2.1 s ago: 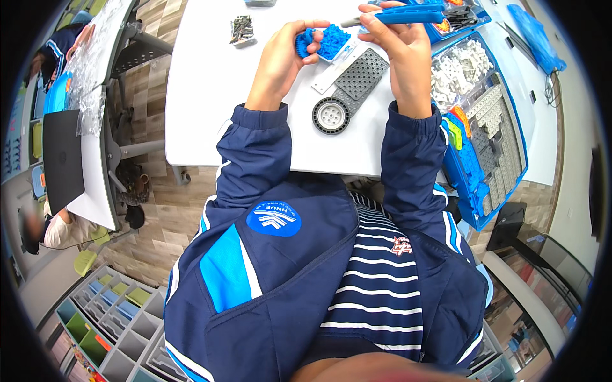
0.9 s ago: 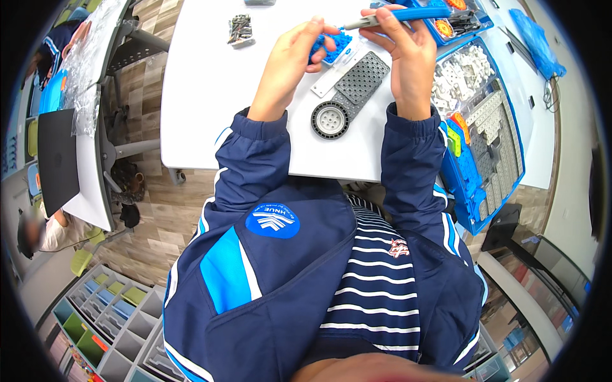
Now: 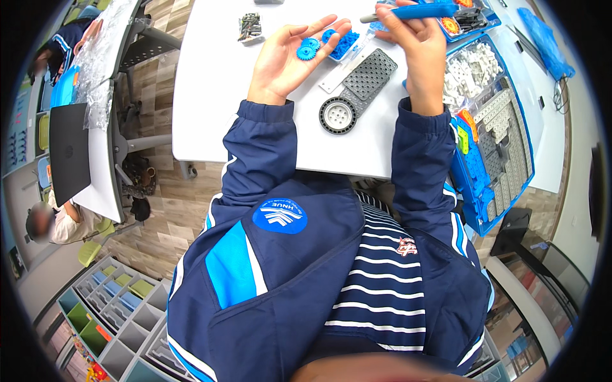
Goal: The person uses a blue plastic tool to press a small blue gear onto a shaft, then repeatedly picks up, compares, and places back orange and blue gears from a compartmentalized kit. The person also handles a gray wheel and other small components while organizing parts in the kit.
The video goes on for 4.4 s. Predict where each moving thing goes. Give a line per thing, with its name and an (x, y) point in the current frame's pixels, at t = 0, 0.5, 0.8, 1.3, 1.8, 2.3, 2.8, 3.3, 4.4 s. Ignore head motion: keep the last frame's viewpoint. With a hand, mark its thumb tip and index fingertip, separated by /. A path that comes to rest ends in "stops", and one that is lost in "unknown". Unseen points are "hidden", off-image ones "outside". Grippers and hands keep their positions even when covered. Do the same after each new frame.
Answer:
bunch of small blue gears: (312, 47) (304, 44) (289, 52) (281, 41) (283, 49) (351, 31) (355, 33) (360, 34) (374, 36)
left hand: (302, 28)/(335, 17) (296, 26)/(319, 13) (294, 24)/(294, 32) (276, 15)/(277, 44) (280, 22)/(293, 22) (356, 5)/(372, 19) (333, 15)/(345, 27) outside/(373, 53) (370, 20)/(389, 59)

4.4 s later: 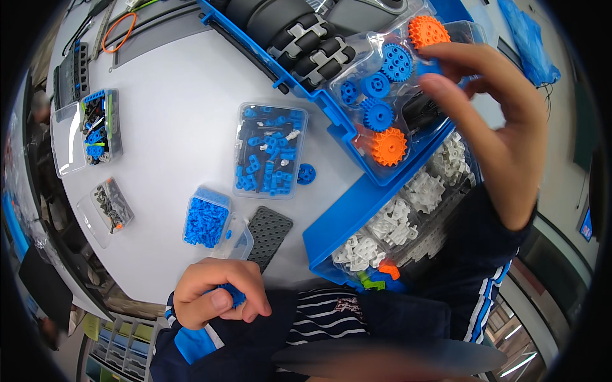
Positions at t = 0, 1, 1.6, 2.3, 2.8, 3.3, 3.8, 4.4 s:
bunch of small blue gears: (232, 295) (257, 304) (251, 293) (275, 275) (265, 299) (261, 302) (263, 301) (267, 297)
small blue gear: (378, 115) (378, 115) (373, 113) (281, 268) (416, 94) (357, 84) hidden hidden
left hand: (216, 299)/(261, 305) (242, 319)/(292, 259) (235, 299)/(293, 237) (222, 226)/(315, 211) (269, 268)/(299, 275) (267, 284)/(293, 295) stops
right hand: (429, 89)/(430, 59) (417, 155)/(394, 129) (415, 132)/(392, 111) (312, 282)/(285, 279) (423, 117)/(415, 89) (374, 87)/(345, 68) (378, 84)/(362, 71) (370, 84)/(377, 74)

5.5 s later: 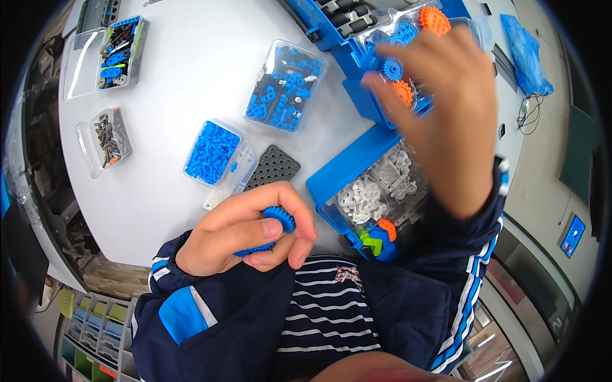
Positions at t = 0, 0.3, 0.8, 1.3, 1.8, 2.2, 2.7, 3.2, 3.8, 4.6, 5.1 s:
bunch of small blue gears: (273, 227) (274, 223) (269, 212) (278, 219) (279, 234) (270, 245) (393, 45) (379, 45) (377, 45) (374, 47) (286, 223)
left hand: (275, 226)/(308, 231) (276, 222)/(299, 233) (233, 142)/(322, 153) (235, 139)/(327, 153) (230, 139)/(341, 147) (239, 133)/(331, 145) (237, 140)/(332, 155) (235, 151)/(327, 181) (238, 153)/(325, 188) (236, 172)/(321, 207) (257, 167)/(322, 215)
right hand: (380, 85)/(389, 58) (393, 56)/(392, 31) (406, 152)/(404, 120) (325, 216)/(293, 192) (311, 228)/(282, 207) (294, 254)/(268, 235) (395, 64)/(401, 32) (387, 61)/(396, 32) (394, 62)/(399, 47) (401, 56)/(397, 50) (320, 262)/(318, 237)

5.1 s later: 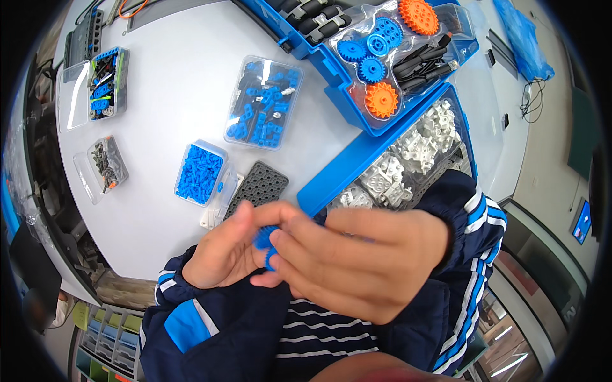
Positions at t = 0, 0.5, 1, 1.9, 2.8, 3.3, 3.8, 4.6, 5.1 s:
left hand: (238, 191)/(308, 233) (272, 229)/(281, 271) (274, 219)/(287, 254) (282, 206)/(297, 238) (281, 210)/(298, 240) (282, 210)/(297, 240) (283, 215)/(296, 242) stops
right hand: (305, 281)/(300, 258) (375, 74)/(378, 66) (368, 66)/(370, 58) (361, 51)/(352, 43) (355, 43)/(359, 36) (351, 44)/(355, 40) (359, 55)/(352, 45) (359, 53)/(356, 44) (352, 51)/(348, 42)

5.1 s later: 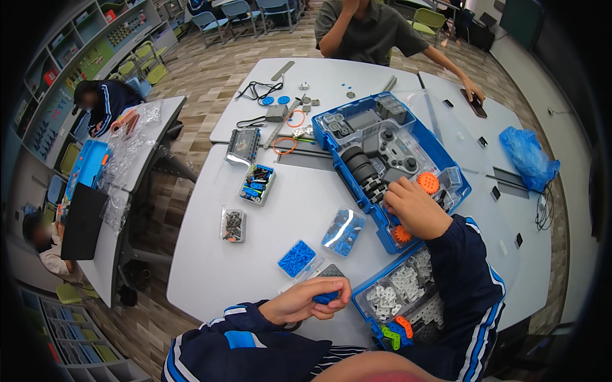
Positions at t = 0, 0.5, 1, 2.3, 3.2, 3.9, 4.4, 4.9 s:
left hand: (340, 281)/(340, 304) (341, 281)/(342, 302) (337, 285)/(333, 308) (336, 283)/(335, 307) (332, 271)/(353, 310) (340, 285)/(342, 314) (341, 285)/(342, 313) (337, 271)/(356, 295)
right hand: (391, 210)/(389, 205) (394, 208)/(390, 205) (402, 191)/(398, 187) (398, 211)/(392, 200) (361, 303)/(352, 283) (404, 207)/(411, 200) (409, 216)/(412, 210) (411, 200)/(414, 196)

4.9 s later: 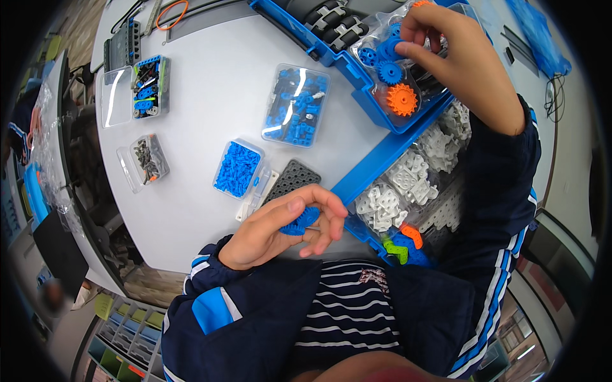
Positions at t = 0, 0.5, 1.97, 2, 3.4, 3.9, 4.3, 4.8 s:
bunch of small blue gears: (299, 222) (298, 234) (300, 234) (300, 234) (298, 231) (288, 220) (301, 228) (293, 225)
small blue pulley wheel: (393, 47) (404, 35) (386, 51) (387, 52) (372, 54) stops
left hand: (299, 191)/(339, 213) (301, 203)/(324, 244) (306, 206)/(320, 242) (306, 206)/(320, 242) (304, 204)/(316, 238) (229, 170)/(323, 160) (289, 192)/(340, 205) (290, 197)/(326, 214)
right hand: (409, 44)/(414, 38) (411, 36)/(409, 22) (387, 52)/(398, 40) (386, 52)/(397, 39) (395, 62)/(399, 49) (320, 224)/(307, 207) (362, 91)/(350, 71) (401, 44)/(404, 34)

